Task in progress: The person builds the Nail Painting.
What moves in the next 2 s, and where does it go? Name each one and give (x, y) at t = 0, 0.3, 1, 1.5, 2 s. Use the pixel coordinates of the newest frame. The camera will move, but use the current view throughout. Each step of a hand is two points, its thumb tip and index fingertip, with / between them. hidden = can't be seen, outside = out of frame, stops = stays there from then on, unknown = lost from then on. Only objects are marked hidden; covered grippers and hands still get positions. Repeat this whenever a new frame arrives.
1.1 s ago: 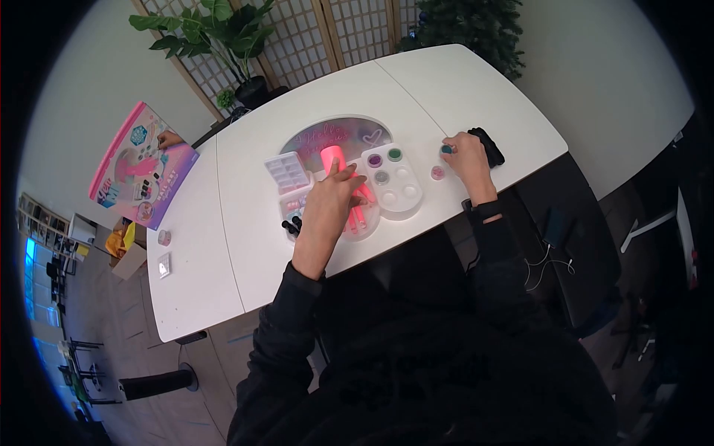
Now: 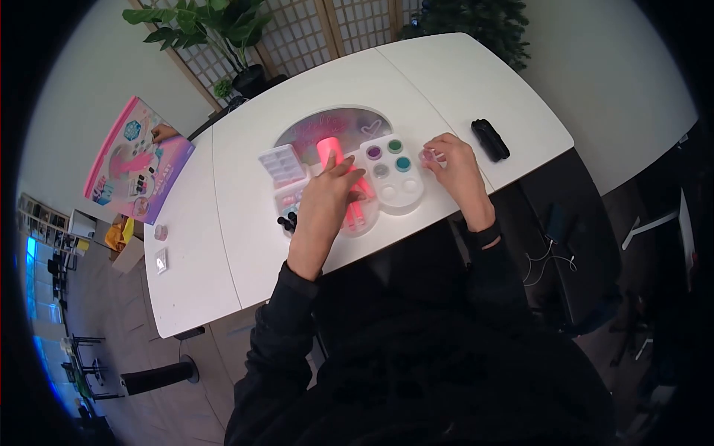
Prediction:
small pink glitter jar: (427, 155) (390, 190) stops
small clear jar with white glitter: hidden (465, 163) (465, 163) (446, 160) (412, 184)
left hand: (357, 190)/(361, 169) (356, 193)/(359, 169) (362, 166)/(358, 159) (351, 161)/(346, 154) (357, 171)/(353, 167)
right hand: (427, 163)/(427, 150) (394, 192)/(387, 178) (411, 170)/(413, 163) (442, 162)/(443, 148) (413, 186)/(407, 172)

